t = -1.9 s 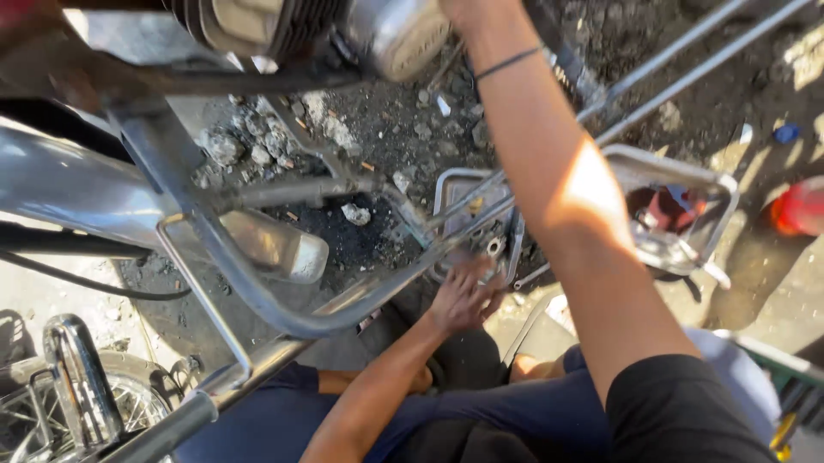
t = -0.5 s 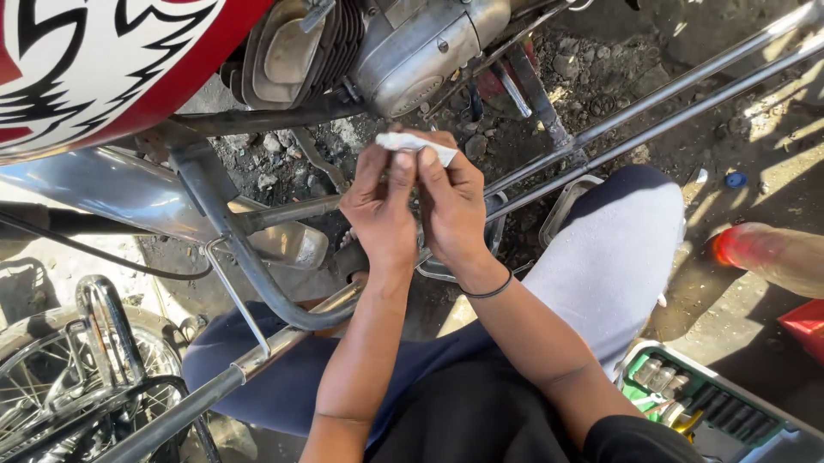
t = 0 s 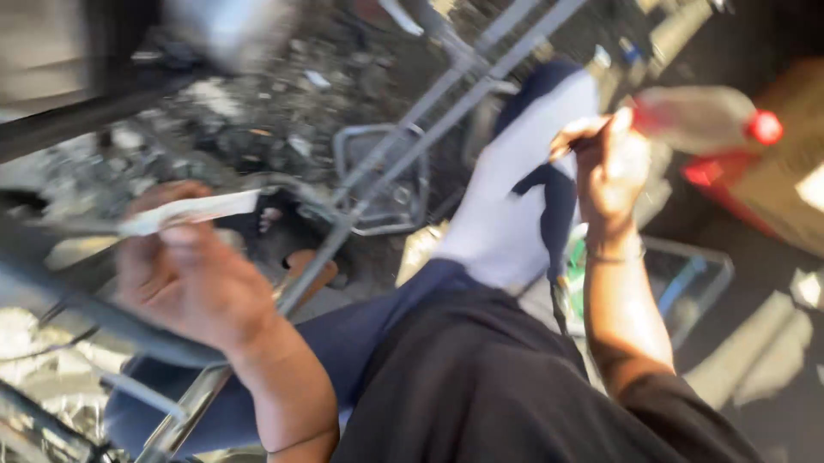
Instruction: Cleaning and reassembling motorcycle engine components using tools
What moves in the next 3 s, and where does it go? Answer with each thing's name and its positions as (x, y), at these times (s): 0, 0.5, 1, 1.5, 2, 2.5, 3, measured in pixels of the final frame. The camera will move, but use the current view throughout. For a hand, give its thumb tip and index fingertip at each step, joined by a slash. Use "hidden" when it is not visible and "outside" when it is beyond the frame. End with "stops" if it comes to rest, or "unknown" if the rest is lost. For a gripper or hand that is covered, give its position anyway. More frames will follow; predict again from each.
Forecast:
small white squeeze tube: (193, 211) (230, 199) (258, 190) (302, 185) (311, 214) (306, 215) (300, 219)
left hand: (180, 212)/(187, 191) (341, 231)/(330, 241) (312, 219)/(274, 198) (310, 203)/(300, 179) (316, 212)/(313, 199) (315, 211)/(312, 201) (306, 214)/(305, 205)
right hand: (619, 124)/(563, 129) (559, 275)/(556, 274) (603, 319)/(598, 325) (621, 232)/(637, 230) (358, 258)/(336, 180) (349, 253)/(325, 186) (339, 251)/(317, 187)

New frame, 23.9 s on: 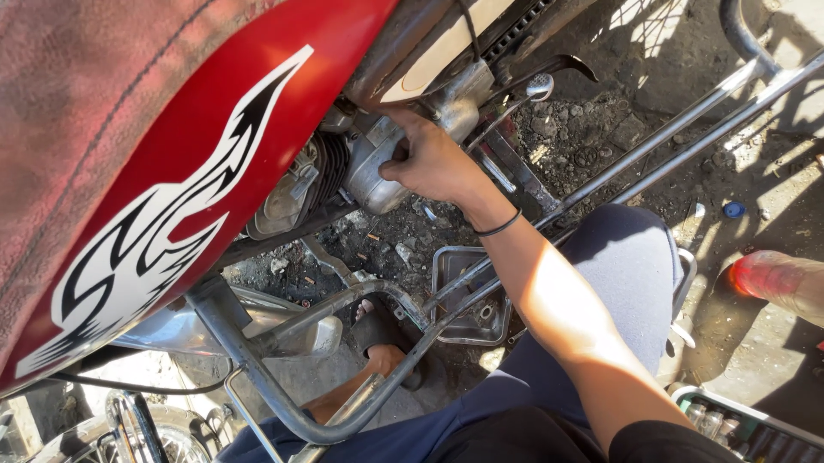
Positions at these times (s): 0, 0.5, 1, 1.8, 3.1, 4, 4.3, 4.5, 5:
small white squeeze tube: hidden hidden outside (550, 347) (589, 340) (564, 335) (552, 336) (550, 337) (556, 346)
small blue tube cap: hidden hidden hidden hidden hidden (515, 302) (534, 327) (538, 333) (540, 338)
right hand: (387, 176)/(375, 115) (431, 291)/(389, 257) outside/(803, 260) (554, 357)/(586, 318) (591, 347)/(625, 314) (562, 338)/(595, 311) (551, 340)/(581, 310) (548, 340)/(578, 311) (550, 342)/(572, 318)

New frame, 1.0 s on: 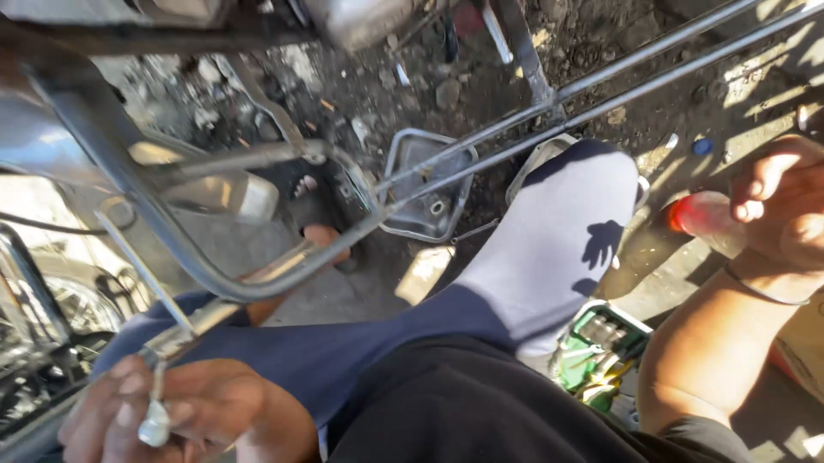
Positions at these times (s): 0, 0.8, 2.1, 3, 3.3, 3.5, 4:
small white squeeze tube: (156, 412) (491, 241) (529, 241) (507, 232) (496, 231) (493, 232) (497, 241)
small blue tube cap: hidden hidden hidden (466, 195) (480, 220) (483, 225) (484, 230)
left hand: (203, 431)/(168, 407) (491, 247)/(489, 238) (432, 168)/(428, 178) (463, 200)/(468, 192) (476, 225)/(481, 219) (478, 228)/(484, 224) (480, 234)/(482, 229)
right hand: (806, 222)/(779, 169) (494, 250)/(533, 218) (530, 247)/(570, 222) (505, 235)/(544, 213) (494, 234)/(531, 210) (491, 235)/(528, 210) (492, 236)/(521, 214)

